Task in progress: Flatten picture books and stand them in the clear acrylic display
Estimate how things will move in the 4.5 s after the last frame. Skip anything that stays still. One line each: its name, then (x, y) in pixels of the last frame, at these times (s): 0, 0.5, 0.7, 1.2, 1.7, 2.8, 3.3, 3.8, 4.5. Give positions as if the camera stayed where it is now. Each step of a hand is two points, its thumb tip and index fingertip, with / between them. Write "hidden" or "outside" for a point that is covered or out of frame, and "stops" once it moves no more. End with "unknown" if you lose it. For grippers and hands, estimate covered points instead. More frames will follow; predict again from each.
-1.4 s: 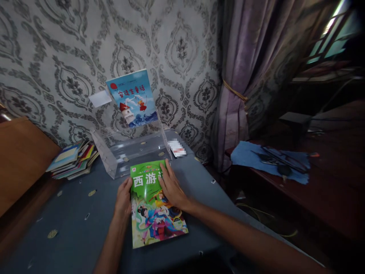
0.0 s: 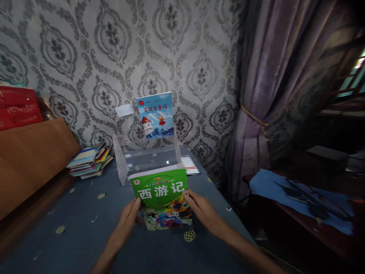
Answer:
green Journey to the West picture book: (163, 200) (163, 199) (162, 195) (156, 174) (160, 171) (162, 157) (165, 133) (167, 130) (162, 129)
left hand: (138, 201)/(140, 198) (140, 196)/(145, 192) (143, 194)/(148, 194) (146, 180)/(143, 179) (146, 168)/(148, 170) (149, 148)/(148, 148) (150, 134)/(148, 128) (151, 135)/(149, 129) (148, 123)/(145, 117)
right hand: (183, 194)/(180, 202) (182, 193)/(176, 188) (181, 189)/(175, 186) (177, 171)/(170, 162) unknown

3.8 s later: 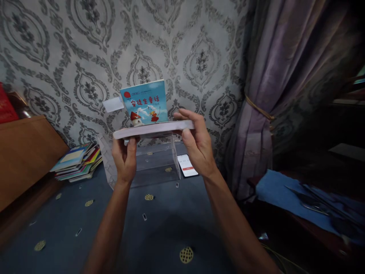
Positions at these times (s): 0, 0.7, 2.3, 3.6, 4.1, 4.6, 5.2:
left hand: (133, 138)/(133, 129) (131, 122)/(130, 113) (137, 132)/(137, 132) (135, 138)/(137, 142) (135, 139)/(136, 142) (129, 161)/(131, 155) (111, 192)/(115, 189)
right hand: (183, 130)/(176, 108) (175, 130)/(184, 104) (169, 139)/(166, 130) (169, 140)/(165, 133) (171, 139)/(167, 133) (170, 137)/(164, 134) (123, 222)/(120, 212)

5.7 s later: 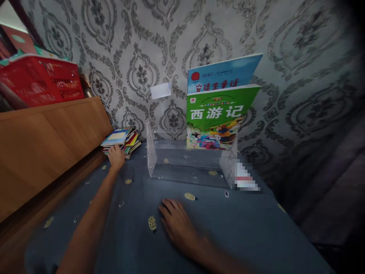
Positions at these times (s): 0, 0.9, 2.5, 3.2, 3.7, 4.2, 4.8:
blue picture book with cream panel and barcode: (116, 139) (115, 143) (114, 166) (126, 186) (134, 202) (137, 208) (149, 230)
left hand: (121, 150)/(119, 146) (115, 152)/(118, 151) (120, 177)/(123, 178) (135, 197)/(133, 200) (130, 180)/(129, 176) (132, 186)/(132, 180) (143, 198)/(143, 190)
right hand: (164, 217)/(158, 210) (165, 217)/(157, 208) (160, 220)/(158, 212) (162, 217)/(159, 207) (161, 213)/(158, 203) (165, 214)/(161, 205) (191, 221)/(183, 213)

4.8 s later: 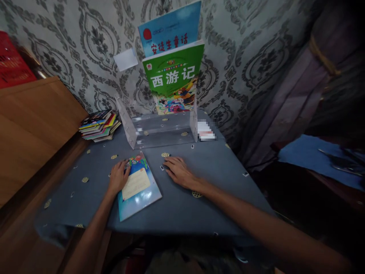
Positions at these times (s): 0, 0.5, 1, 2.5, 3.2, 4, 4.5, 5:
blue picture book with cream panel and barcode: (137, 185) (150, 191) (163, 181) (161, 170) stops
left hand: (129, 166)/(129, 160) (158, 166)/(163, 161) (182, 161)/(175, 157) (186, 177)/(186, 163) (183, 173)/(185, 162) (182, 173)/(186, 160) (183, 176)/(183, 171) (181, 170)/(179, 175)
right hand: (167, 170)/(162, 167) (181, 157)/(173, 152) (194, 154)/(186, 150) (193, 164)/(185, 162) (191, 171)/(187, 170) (190, 172)/(184, 170) (191, 172)/(184, 168) (190, 172)/(187, 167)

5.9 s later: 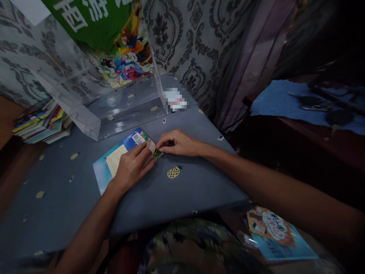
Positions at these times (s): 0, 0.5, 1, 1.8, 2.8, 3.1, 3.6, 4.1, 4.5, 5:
left hand: (154, 158)/(153, 155) (149, 155)/(156, 146) (156, 158)/(157, 153) (156, 158)/(156, 146) (153, 159)/(157, 154) (155, 158)/(156, 154) (154, 158)/(156, 153) (155, 157)/(156, 148) (151, 153)/(153, 151) (151, 153)/(152, 152)
right hand: (162, 149)/(156, 152) (162, 148)/(155, 148) (165, 148)/(160, 151) (162, 149)/(159, 152) (164, 152)/(160, 153) (164, 153)/(160, 154) (163, 151)/(160, 154) (162, 148)/(160, 152) (160, 150)/(149, 143) (156, 147)/(150, 148)

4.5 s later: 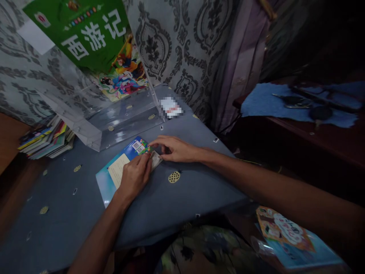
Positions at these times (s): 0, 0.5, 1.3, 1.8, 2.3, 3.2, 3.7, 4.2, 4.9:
right hand: (160, 156)/(148, 151) (155, 153)/(149, 155) (162, 163)/(156, 162) (163, 159)/(163, 162) (164, 158)/(159, 158) (162, 156)/(153, 155) (160, 155)/(152, 154) (160, 154)/(154, 155) (162, 155)/(159, 158)

